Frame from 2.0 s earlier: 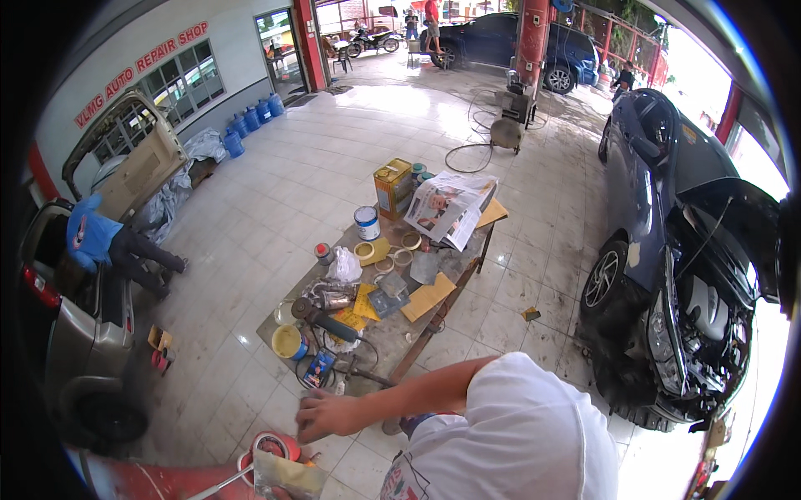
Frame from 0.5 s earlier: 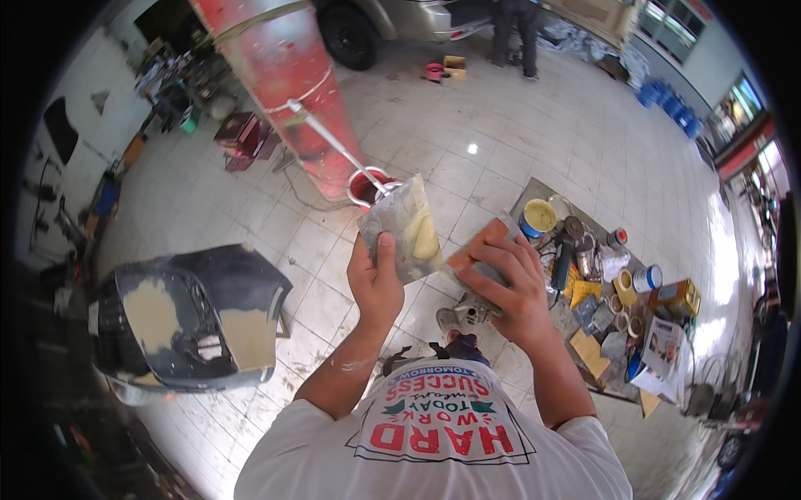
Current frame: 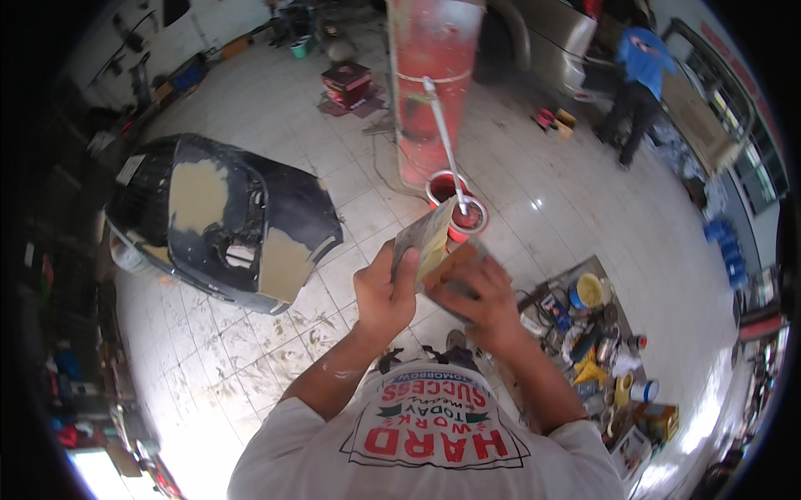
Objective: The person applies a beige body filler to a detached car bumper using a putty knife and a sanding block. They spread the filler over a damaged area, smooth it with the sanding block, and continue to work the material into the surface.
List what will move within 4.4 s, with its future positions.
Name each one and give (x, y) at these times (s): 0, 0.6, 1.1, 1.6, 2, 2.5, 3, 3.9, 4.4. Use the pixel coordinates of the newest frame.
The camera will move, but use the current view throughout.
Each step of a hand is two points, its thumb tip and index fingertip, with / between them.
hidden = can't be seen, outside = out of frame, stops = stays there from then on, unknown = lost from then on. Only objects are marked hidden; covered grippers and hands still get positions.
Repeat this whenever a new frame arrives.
grey metal putty mixing plate: (423, 242) (366, 309) (294, 316) (268, 377) (290, 339) (293, 329) (295, 328) (300, 328) (321, 298)
rusty brown filler spreader: (454, 278) (427, 281) (386, 337) (347, 281) (338, 257) (288, 276) (305, 269) (305, 253) (343, 300)
left hand: (415, 256)/(414, 246) (346, 307)/(350, 295) (289, 329)/(285, 326) (262, 386)/(263, 377) (286, 340)/(292, 337) (287, 331)/(293, 327) (288, 332)/(289, 320) (287, 329)/(293, 323) (323, 304)/(317, 298)
right hand: (467, 312)/(433, 292) (444, 283)/(410, 273) (405, 340)/(374, 339) (361, 265)/(341, 265) (362, 241)/(331, 243) (294, 293)/(281, 280) (310, 282)/(296, 270) (309, 265)/(300, 251) (360, 312)/(343, 302)

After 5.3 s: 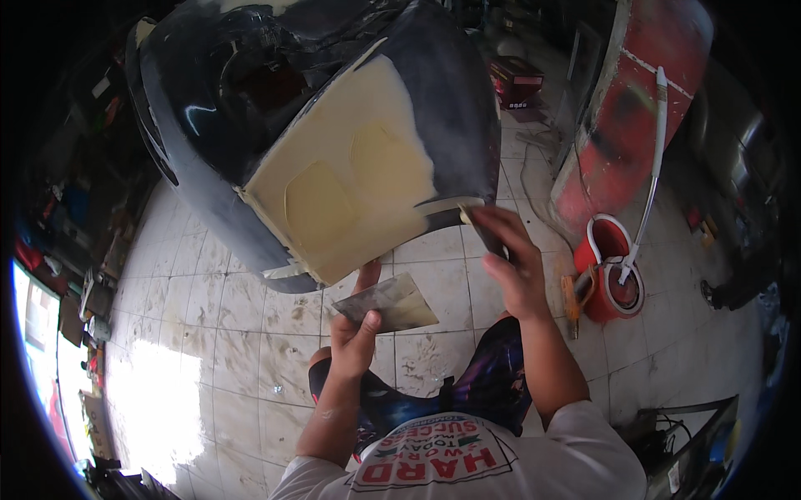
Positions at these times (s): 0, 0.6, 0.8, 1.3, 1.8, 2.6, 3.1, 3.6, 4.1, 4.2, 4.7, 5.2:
grey metal putty mixing plate: (387, 306) (388, 302) (383, 308) (381, 309) (378, 314) (371, 322) (374, 319) (376, 319) (375, 322) (374, 325) (380, 317) (409, 313)
rusty brown filler spreader: (484, 232) (443, 165) (406, 164) (423, 163) (414, 241) (443, 218) (415, 230) (448, 173) (425, 189) (396, 175) (464, 280) (494, 314)
left hand: (374, 311)/(382, 284) (369, 311)/(379, 270) (366, 315)/(377, 270) (364, 316)/(382, 271) (359, 320)/(378, 261) (351, 321)/(370, 281) (356, 325)/(371, 264) (356, 325)/(373, 262) (357, 325)/(377, 263) (356, 324)/(375, 269) (359, 318)/(372, 281) (393, 310)/(398, 297)
right hand: (484, 260)/(475, 216) (439, 200)/(440, 152) (397, 198)/(398, 152) (418, 197)/(412, 149) (409, 265)/(398, 219) (427, 260)/(416, 211) (404, 261)/(406, 218) (440, 201)/(441, 157) (421, 226)/(421, 178) (393, 217)/(392, 167) (443, 328)/(445, 280) (483, 357)/(475, 326)

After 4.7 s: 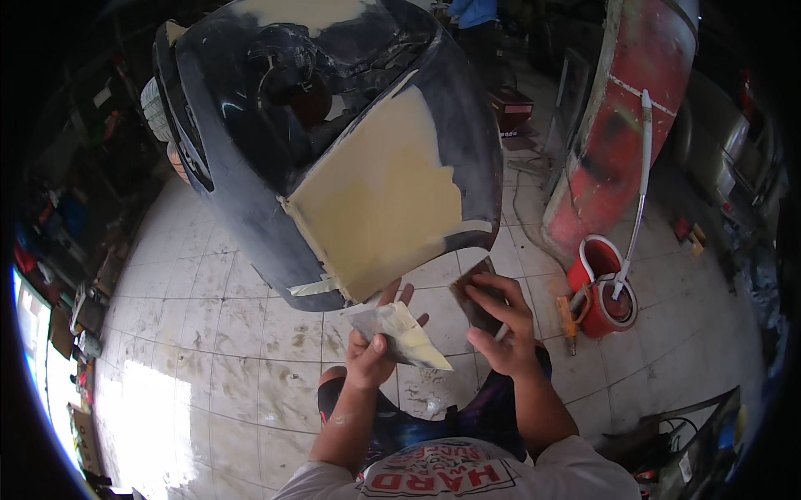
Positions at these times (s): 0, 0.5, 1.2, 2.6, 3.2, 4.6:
grey metal putty mixing plate: (399, 335) (426, 331) (381, 340) (379, 358) (371, 355) (380, 361)
rusty brown filler spreader: (479, 296) (504, 329) (464, 197) (427, 257) (392, 285) (439, 220)
left hand: (379, 336)/(390, 301) (411, 328)/(415, 316) (365, 347)/(367, 301) (353, 362)/(376, 350) (349, 370)/(366, 364) (349, 364)/(365, 355)
right hand: (461, 342)/(462, 297) (495, 370)/(487, 341) (464, 223)/(452, 184) (417, 297)/(405, 249) (384, 329)/(372, 285) (426, 249)/(431, 205)

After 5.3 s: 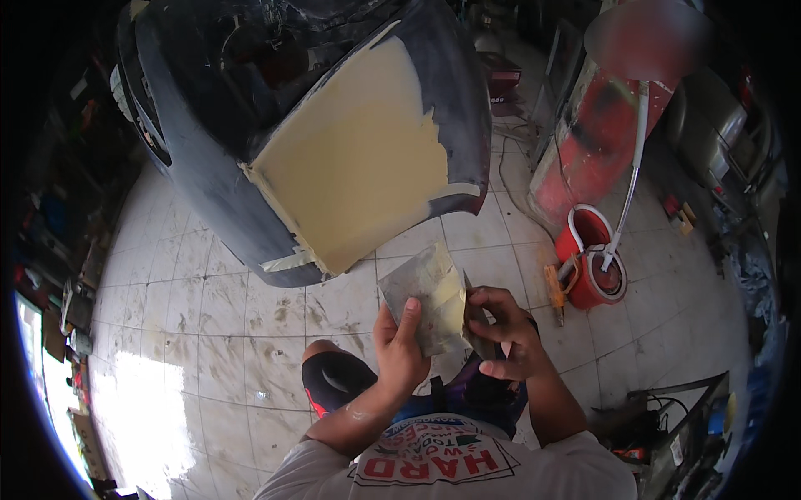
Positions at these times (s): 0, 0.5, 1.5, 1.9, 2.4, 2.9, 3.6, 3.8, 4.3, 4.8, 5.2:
grey metal putty mixing plate: (427, 299) (440, 280) (423, 288) (423, 295) (421, 297) (422, 300) (420, 301) (412, 304) (438, 291) (466, 281) (419, 283)
rusty brown filler spreader: (479, 327) (461, 311) (478, 203) (442, 157) (473, 153) (434, 212) (410, 135) (408, 206) (503, 331) (484, 293) (479, 151)
left hand: (407, 303)/(409, 286) (430, 303)/(430, 278) (408, 292)/(420, 275) (407, 297)/(418, 279) (405, 299)/(417, 283) (405, 302)/(415, 276) (404, 301)/(413, 291) (395, 306)/(406, 294) (410, 297)/(410, 275) (432, 298)/(428, 275) (410, 287)/(418, 271)
right hand: (482, 371)/(467, 334) (464, 344)/(452, 312) (469, 225)/(464, 184) (436, 187)/(432, 145) (468, 181)/(462, 144) (423, 246)/(421, 206) (407, 158)/(409, 122) (400, 252)/(391, 208) (525, 376)/(512, 328) (491, 333)/(477, 304) (480, 177)/(470, 137)

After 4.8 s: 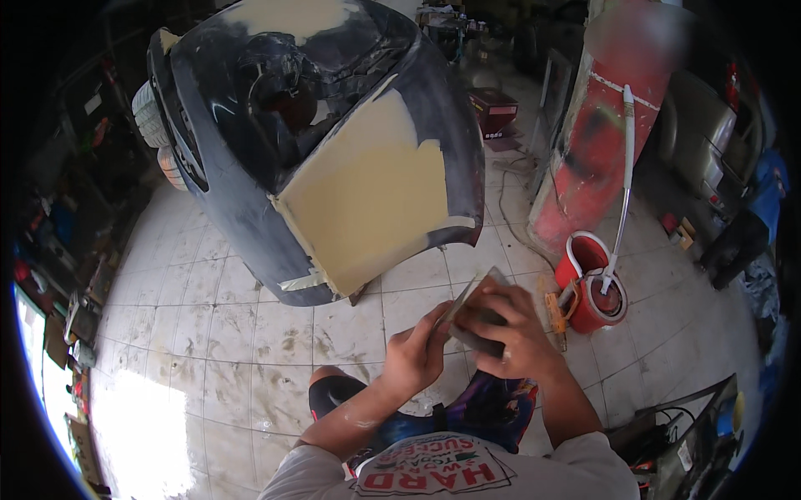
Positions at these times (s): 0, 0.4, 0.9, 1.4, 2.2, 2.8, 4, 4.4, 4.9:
grey metal putty mixing plate: (461, 304) (419, 306) (421, 312) (418, 309) (417, 304) (410, 293) (410, 308) (409, 322) (408, 328)
rusty brown filler spreader: (479, 315) (469, 187) (435, 248) (458, 159) (455, 156) (497, 274) (460, 171) (426, 237) (415, 152)
left hand: (431, 319)/(426, 299) (411, 310)/(418, 295) (408, 319)/(414, 287) (405, 319)/(410, 279) (405, 308)/(409, 276) (390, 303)/(394, 281) (397, 316)/(403, 298) (391, 326)/(404, 316) (392, 331)/(406, 324)
right hand: (487, 352)/(472, 325) (470, 210)/(461, 174) (429, 277)/(426, 243) (462, 181)/(456, 150) (457, 176)/(450, 147) (491, 314)/(481, 271) (459, 194)/(452, 163) (423, 266)/(415, 231) (414, 180)/(404, 144)

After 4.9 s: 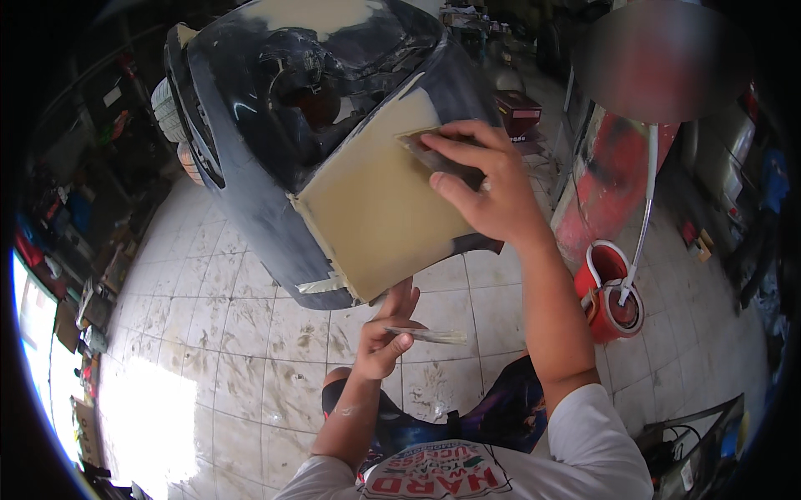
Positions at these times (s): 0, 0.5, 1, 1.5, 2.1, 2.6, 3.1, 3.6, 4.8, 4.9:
grey metal putty mixing plate: (425, 335) (413, 347) (454, 321) (434, 328) (417, 332) (413, 341) (443, 332) (435, 321) (390, 383) (391, 385)
rusty brown filler spreader: (439, 156) (459, 261) (500, 346) (490, 337) (459, 262) (457, 288) (492, 342) (471, 346) (474, 196) (471, 193)
left hand: (409, 337)/(424, 331) (384, 340)/(405, 330) (442, 324)/(441, 308) (425, 345)/(423, 330) (395, 334)/(413, 317) (386, 337)/(402, 317) (425, 336)/(424, 317) (431, 334)/(428, 324) (408, 355)/(399, 347) (410, 355)/(400, 348)
right hand: (438, 185)/(428, 147) (456, 297)/(446, 261) (503, 390)/(492, 360) (487, 375)/(474, 350) (441, 281)/(453, 251) (448, 321)/(449, 287) (485, 380)/(477, 351) (468, 381)/(458, 357) (471, 235)/(478, 190) (466, 234)/(475, 187)

